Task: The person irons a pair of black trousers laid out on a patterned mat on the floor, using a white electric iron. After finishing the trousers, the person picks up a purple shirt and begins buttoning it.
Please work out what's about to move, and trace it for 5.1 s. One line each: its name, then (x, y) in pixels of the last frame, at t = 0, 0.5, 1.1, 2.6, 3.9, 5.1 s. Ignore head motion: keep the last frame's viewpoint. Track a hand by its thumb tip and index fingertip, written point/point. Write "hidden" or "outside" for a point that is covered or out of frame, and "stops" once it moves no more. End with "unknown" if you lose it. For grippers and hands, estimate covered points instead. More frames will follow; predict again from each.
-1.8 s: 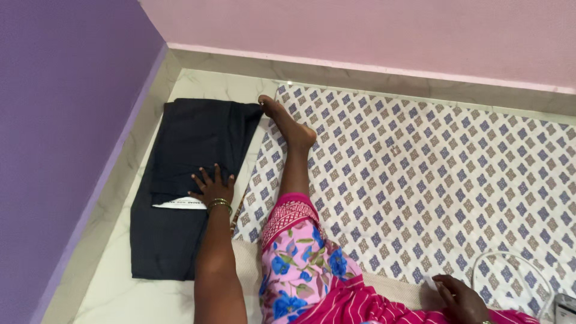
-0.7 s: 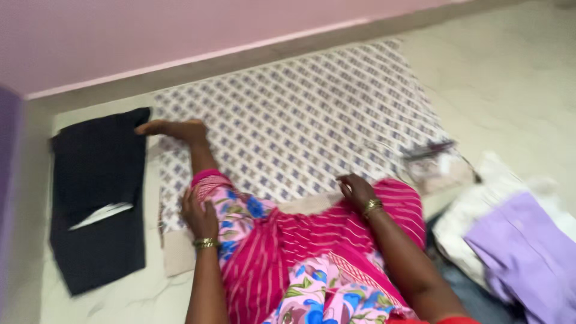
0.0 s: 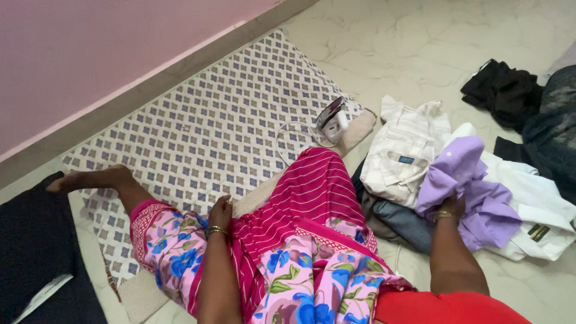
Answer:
purple shirt: (466, 191) (350, 78) (229, 185) (215, 165) (231, 133) (229, 135)
left hand: (232, 201)/(229, 192) (214, 198)/(218, 191) (225, 204)/(222, 195) (196, 185)/(193, 182) (218, 125)/(216, 122) (193, 133)/(191, 135)
right hand: (449, 183)/(454, 190) (394, 90)/(384, 79) (278, 202)/(270, 195) (239, 163)/(237, 157) (228, 122)/(220, 117) (242, 116)/(238, 116)

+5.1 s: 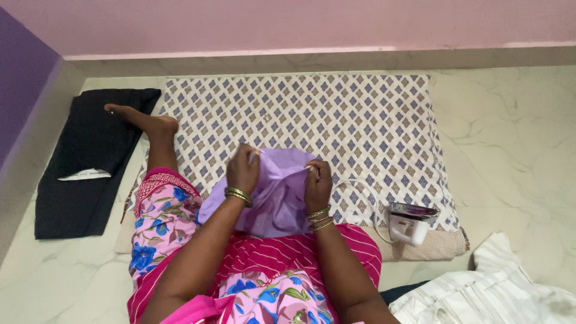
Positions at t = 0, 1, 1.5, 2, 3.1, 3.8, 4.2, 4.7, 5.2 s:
purple shirt: (275, 191) (269, 192) (267, 192) (266, 192) (268, 192) (275, 179) (281, 183) (273, 186) (274, 187)
left hand: (256, 155)/(253, 154) (273, 173)/(273, 173) (275, 173)/(272, 172) (277, 178)/(273, 178) (280, 176)/(276, 176) (248, 151)/(248, 133) (275, 179)/(280, 181) (272, 178)/(269, 179) (275, 181)/(272, 176)
right hand: (313, 169)/(309, 165) (277, 187)/(279, 164) (282, 181)/(282, 175) (284, 178)/(282, 171) (282, 177)/(282, 172) (313, 165)/(313, 160) (321, 161)/(318, 155) (284, 185)/(281, 177) (280, 188)/(282, 181)

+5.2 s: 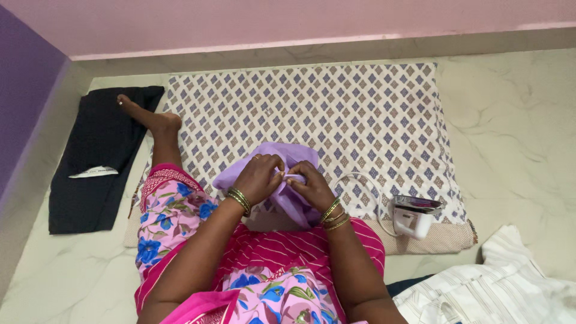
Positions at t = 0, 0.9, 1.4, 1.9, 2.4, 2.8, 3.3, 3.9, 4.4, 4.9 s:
purple shirt: (282, 182) (282, 177) (279, 175) (279, 169) (290, 174) (296, 185) (290, 184) (290, 179) (290, 182) (292, 175)
left hand: (282, 176)/(279, 170) (288, 172)/(281, 174) (286, 171)/(281, 173) (240, 136)/(236, 135) (284, 170)/(288, 170) (287, 174)/(286, 170) (274, 158)/(279, 161) (289, 169)/(284, 173) (290, 169)/(285, 175) (294, 159)/(291, 166)
right hand: (288, 183)/(290, 176) (291, 176)/(288, 167) (289, 172)/(287, 167) (314, 158)/(313, 156) (324, 156)/(322, 152) (293, 173)/(291, 159) (289, 174)/(288, 172) (293, 168)/(293, 163) (292, 172)/(292, 165) (300, 161)/(301, 155)

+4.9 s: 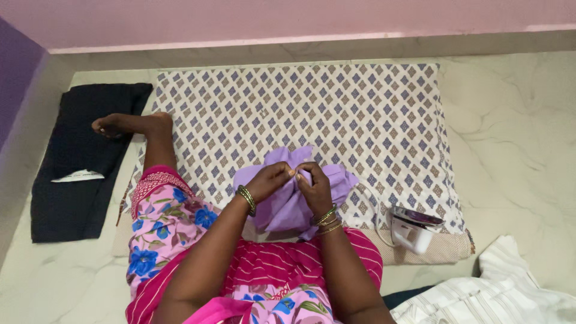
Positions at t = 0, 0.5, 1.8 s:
purple shirt: (290, 191) (292, 190) (281, 219)
left hand: (292, 174)/(289, 180) (289, 171)/(284, 176) (262, 202)/(265, 196)
right hand: (298, 177)/(299, 170) (304, 172)/(306, 168) (274, 205)/(273, 189)

